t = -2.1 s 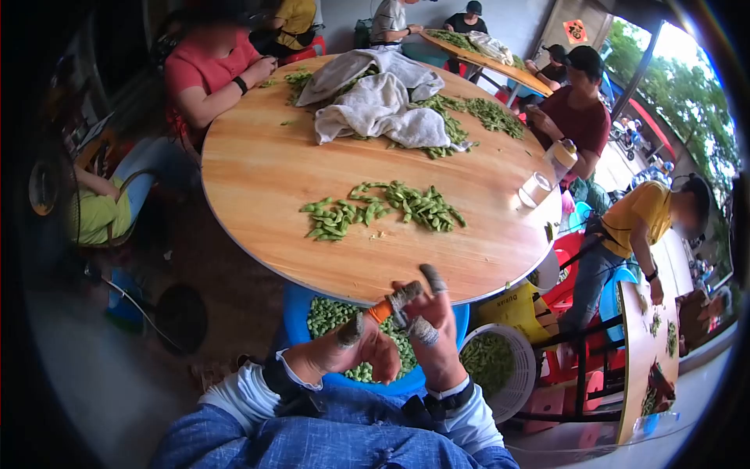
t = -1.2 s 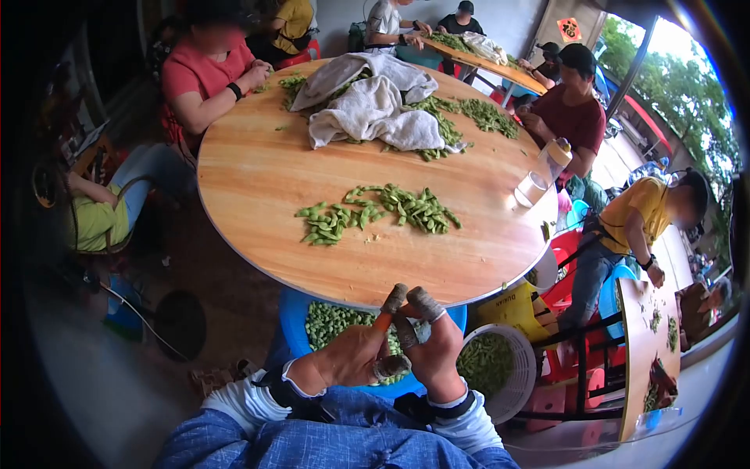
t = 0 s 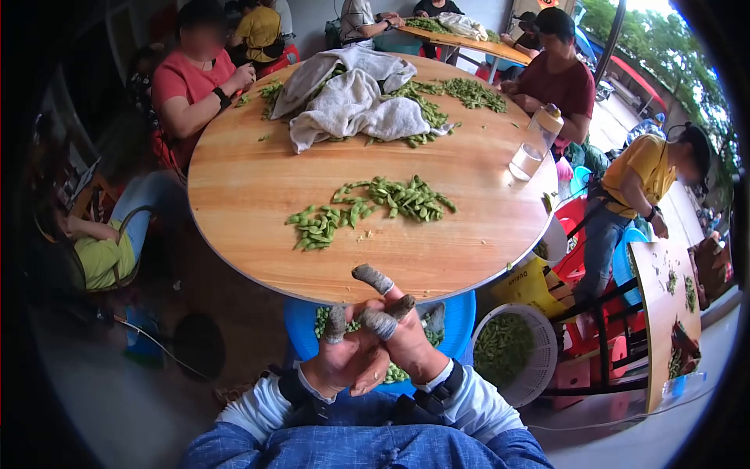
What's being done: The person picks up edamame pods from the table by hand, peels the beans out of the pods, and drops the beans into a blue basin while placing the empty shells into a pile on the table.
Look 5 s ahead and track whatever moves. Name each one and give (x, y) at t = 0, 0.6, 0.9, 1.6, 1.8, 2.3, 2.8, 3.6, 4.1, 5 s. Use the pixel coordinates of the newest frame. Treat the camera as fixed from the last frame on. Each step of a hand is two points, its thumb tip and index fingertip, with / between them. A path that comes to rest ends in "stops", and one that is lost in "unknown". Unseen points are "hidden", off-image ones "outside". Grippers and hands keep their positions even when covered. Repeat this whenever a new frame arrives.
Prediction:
green edamame pod: hidden hidden hidden hidden hidden hidden hidden hidden (410, 288) (420, 310)
left hand: (322, 303)/(398, 307) (405, 359)/(400, 330) (339, 301)/(403, 313) (386, 342)/(422, 317) (343, 271)/(351, 274) (331, 250)/(343, 251) (339, 253)/(346, 251) (390, 214)/(394, 207) (418, 270)/(419, 262) (413, 313)/(415, 300)
right hand: (366, 316)/(362, 271) (393, 325)/(405, 296) (387, 330)/(391, 310) (398, 327)/(388, 281) (422, 339)/(420, 331) (411, 325)/(410, 324) (443, 307)/(434, 310) (439, 334)/(432, 336) (446, 315)/(436, 302) (428, 318)/(422, 304)

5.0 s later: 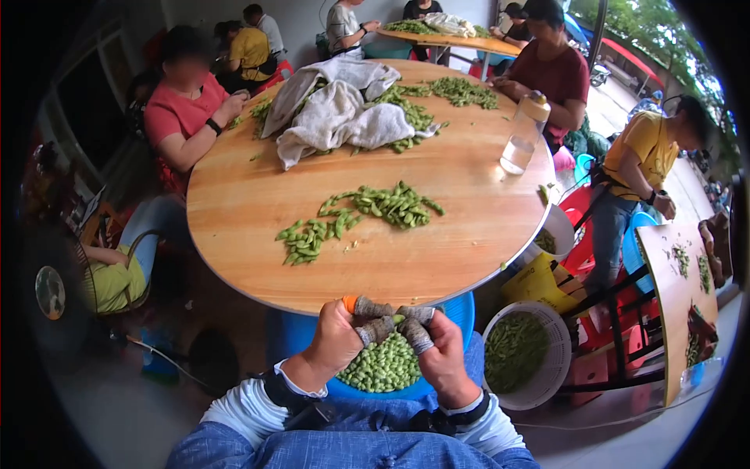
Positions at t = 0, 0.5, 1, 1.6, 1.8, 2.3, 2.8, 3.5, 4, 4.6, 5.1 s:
green edamame pod: (397, 319) (397, 332) (382, 336) (376, 344) (399, 346) hidden hidden hidden hidden hidden hidden
green edamame pod: hidden hidden hidden hidden hidden hidden (381, 287) (388, 318) (390, 324) (386, 331) (383, 328)
left hand: (390, 322)/(391, 309) (374, 352)/(383, 331) (375, 343)/(385, 330) (373, 339)/(377, 337) (373, 353)/(385, 339) (337, 221)/(335, 215) (365, 272)/(367, 267) (387, 321)/(374, 334) (392, 329)/(389, 329) (380, 342)/(380, 327) (379, 336)/(383, 336)
right hand: (406, 327)/(401, 313) (404, 337)/(399, 320) (397, 351)/(390, 338) (393, 356)/(392, 349) (408, 346)/(403, 338) (491, 332)/(492, 325) (399, 312)/(397, 292) (402, 323)/(395, 314) (396, 325)/(390, 315) (399, 330)/(392, 318) (391, 340)/(386, 329)

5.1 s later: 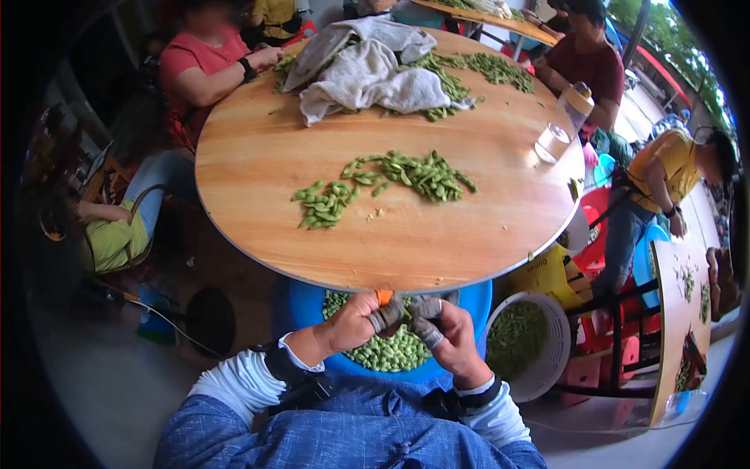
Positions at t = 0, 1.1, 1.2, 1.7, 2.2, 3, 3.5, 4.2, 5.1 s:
handful of green edamame pods: hidden hidden hidden (360, 214) (383, 197) (410, 316) (425, 323) (427, 322) (416, 314)
left hand: (402, 318)/(406, 318) (366, 177)/(364, 175) (366, 177)/(363, 176) (351, 206)/(354, 193) (377, 191)/(378, 190) (398, 293)/(408, 315) (420, 332)/(415, 340) (419, 334)/(423, 332) (415, 328)/(415, 302)
right hand: (415, 324)/(410, 311) (528, 326)/(529, 317) (519, 322)/(519, 311) (438, 298)/(440, 281) (451, 321)/(451, 309) (438, 320)/(427, 294) (440, 332)/(430, 317) (434, 328)/(427, 320) (428, 321)/(424, 306)

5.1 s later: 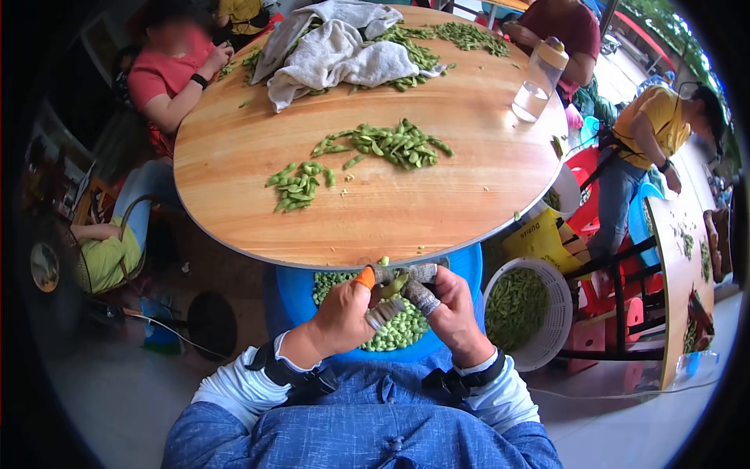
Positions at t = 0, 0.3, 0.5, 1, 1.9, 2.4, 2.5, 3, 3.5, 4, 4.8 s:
handful of green edamame pods: (395, 285) (389, 295) (391, 298) (391, 289) (378, 296) (383, 295) (378, 301) (514, 297) hidden hidden hidden
handful of green edamame pods: hidden hidden hidden hidden hidden hidden hidden hidden hidden (385, 272) (383, 294)
left hand: (396, 300)/(394, 272) (390, 299)/(394, 288) (384, 290)/(390, 303) (383, 301)/(387, 291) (374, 304)/(388, 283) (379, 299)/(386, 293) (376, 302)/(381, 300) (373, 294)/(374, 280) (330, 179)/(324, 179) (372, 279)/(377, 267) (381, 304)/(386, 286)
right hand: (408, 291)/(402, 275) (398, 305)/(392, 295) (398, 306)/(394, 296) (404, 292)/(399, 282) (395, 308)/(389, 298) (395, 313)/(400, 308) (390, 317)/(394, 312) (517, 292)/(516, 290) (524, 302)/(526, 298) (409, 280)/(396, 265) (396, 300)/(386, 289)

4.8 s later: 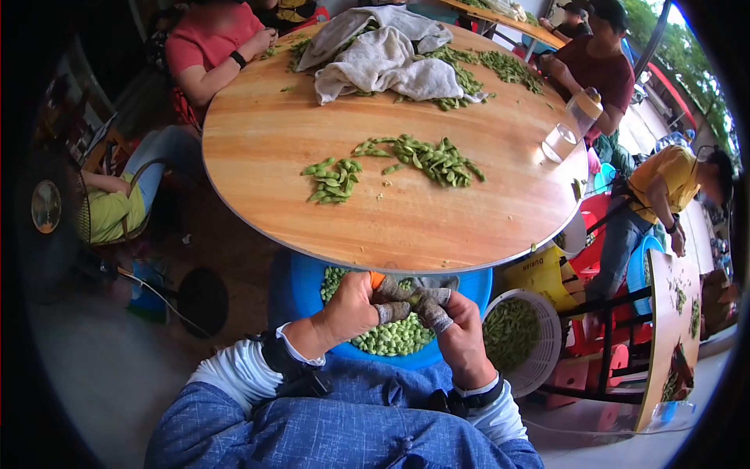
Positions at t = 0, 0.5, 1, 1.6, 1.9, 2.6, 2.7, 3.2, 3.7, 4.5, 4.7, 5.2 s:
left hand: (410, 308)/(416, 291) (382, 315)/(397, 292) (409, 300)/(413, 304) (404, 310)/(402, 311) (397, 303)/(406, 294) (418, 312)/(406, 319) (414, 315)/(408, 320) (390, 315)/(399, 297) (404, 304)/(409, 313) (331, 174)/(333, 163) (326, 161)/(329, 151) (360, 209)/(356, 195)
right hand: (424, 306)/(415, 294) (423, 303)/(417, 292) (425, 307)/(419, 295) (416, 314)/(413, 305) (419, 307)/(419, 301) (418, 308)/(412, 303) (418, 308)/(413, 303) (423, 307)/(417, 299) (420, 316)/(414, 304) (528, 325)/(525, 323) (512, 315)/(508, 311) (431, 289)/(420, 271)

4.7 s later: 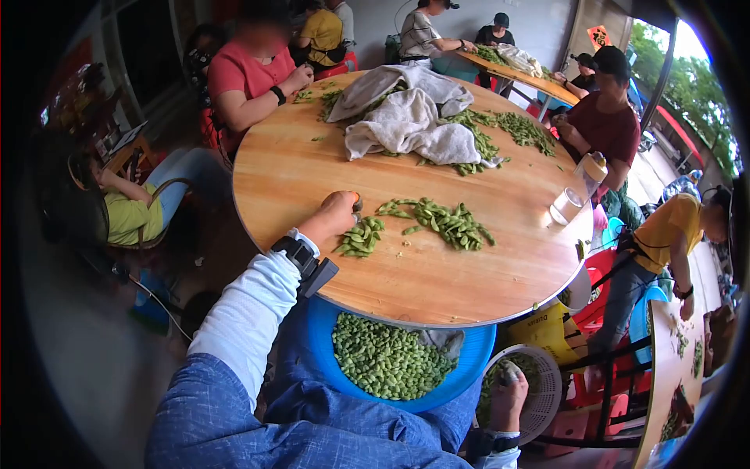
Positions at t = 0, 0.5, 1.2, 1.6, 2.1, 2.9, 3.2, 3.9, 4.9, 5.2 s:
left hand: (353, 216)/(356, 207) (386, 268)/(384, 255) (424, 350)/(416, 358) (425, 359)/(418, 363) (424, 360)/(413, 365) (411, 353)/(411, 346) (408, 355)/(421, 344) (424, 354)/(424, 360) (419, 365)/(418, 361) (418, 364)/(424, 354)
right hand: (511, 367)/(508, 363) (441, 340)/(432, 324) (444, 352)/(437, 342) (444, 360)/(433, 355) (436, 364)/(429, 354) (427, 362)/(426, 353) (428, 363)/(429, 355) (449, 353)/(443, 349) (436, 361)/(432, 351) (437, 362)/(433, 350)

